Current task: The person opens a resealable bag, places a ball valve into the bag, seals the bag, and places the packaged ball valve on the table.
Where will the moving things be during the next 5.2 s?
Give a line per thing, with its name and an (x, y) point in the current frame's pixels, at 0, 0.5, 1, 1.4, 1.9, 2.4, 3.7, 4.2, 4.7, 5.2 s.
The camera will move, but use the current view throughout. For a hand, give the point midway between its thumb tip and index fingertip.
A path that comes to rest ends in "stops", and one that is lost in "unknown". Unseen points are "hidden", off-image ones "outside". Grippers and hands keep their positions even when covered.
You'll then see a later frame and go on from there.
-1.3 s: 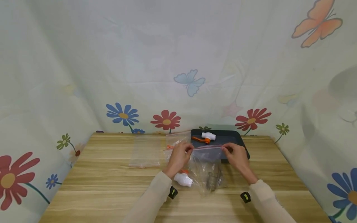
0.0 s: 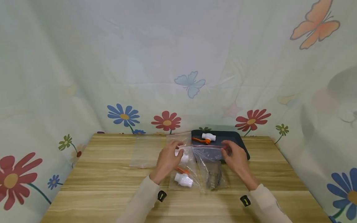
translucent resealable bag with red strip: (147, 152) (147, 152) (147, 152) (147, 152) (147, 152) (148, 151) (155, 147) (165, 140) (177, 142) (172, 144)
left hand: (186, 146) (178, 148) (165, 152) (159, 155) (156, 158) (154, 162) (155, 150) (163, 148) (176, 150) (180, 155)
right hand: (223, 145) (215, 146) (205, 152) (198, 157) (188, 166) (184, 171) (182, 165) (180, 158) (181, 151) (190, 154)

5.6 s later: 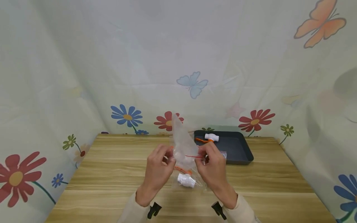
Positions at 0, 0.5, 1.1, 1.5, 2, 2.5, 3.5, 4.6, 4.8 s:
translucent resealable bag with red strip: (183, 144) (184, 147) (182, 167) (176, 170) (173, 168) (168, 170) stops
left hand: (175, 155) (175, 153) (173, 154) (170, 153) (168, 153) (168, 154) (169, 155) stops
right hand: (202, 153) (205, 150) (197, 155) (204, 147) (206, 135) (204, 132) (201, 141) (209, 140) (214, 138)

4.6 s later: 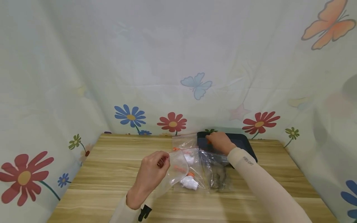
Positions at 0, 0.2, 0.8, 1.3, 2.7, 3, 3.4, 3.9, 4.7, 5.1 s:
translucent resealable bag with red strip: (171, 173) (172, 173) (172, 175) (173, 175) (176, 174) (176, 174) (179, 174) (180, 175) stops
white ball valve with orange handle: hidden hidden (216, 142) (218, 142) (200, 152) (193, 156) (188, 161) (186, 164) (184, 169) (183, 174)
left hand: (172, 158) (172, 158) (172, 160) (173, 159) (175, 157) (175, 157) (178, 156) (181, 157) (182, 158) (183, 158)
right hand: (212, 142) (217, 140) (220, 136) (224, 136) (210, 150) (204, 154) (198, 157) (192, 160) (187, 163) (186, 166)

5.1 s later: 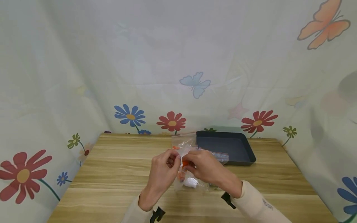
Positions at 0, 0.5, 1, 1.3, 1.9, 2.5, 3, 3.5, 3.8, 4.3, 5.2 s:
translucent resealable bag with red strip: (182, 172) (182, 173) (179, 168) (179, 167) (179, 168) (186, 165) (188, 166) (190, 168) (190, 171) stops
white ball valve with orange handle: (182, 171) (180, 180) (175, 175) (175, 176) (176, 176) (189, 174) (189, 174) (191, 176) (191, 180) stops
left hand: (183, 156) (182, 154) (176, 150) (174, 149) (176, 150) (170, 149) (173, 148) (189, 149) (192, 153) (189, 155) (185, 159)
right hand: (186, 164) (185, 163) (193, 153) (193, 156) (189, 158) (193, 150) (196, 149) (196, 151) (194, 154) stops

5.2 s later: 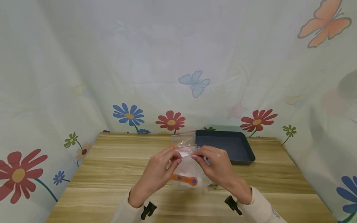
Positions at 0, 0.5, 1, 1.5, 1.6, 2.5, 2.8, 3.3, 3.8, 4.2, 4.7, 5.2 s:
left hand: (184, 159) (183, 161) (182, 161) (179, 163) (179, 163) (174, 167) (170, 166) (172, 163) (174, 163) (177, 164) (180, 162) (181, 163)
right hand: (194, 156) (195, 157) (196, 158) (197, 156) (197, 156) (202, 155) (203, 154) (202, 153) (201, 154) (200, 155) (196, 158) (196, 157)

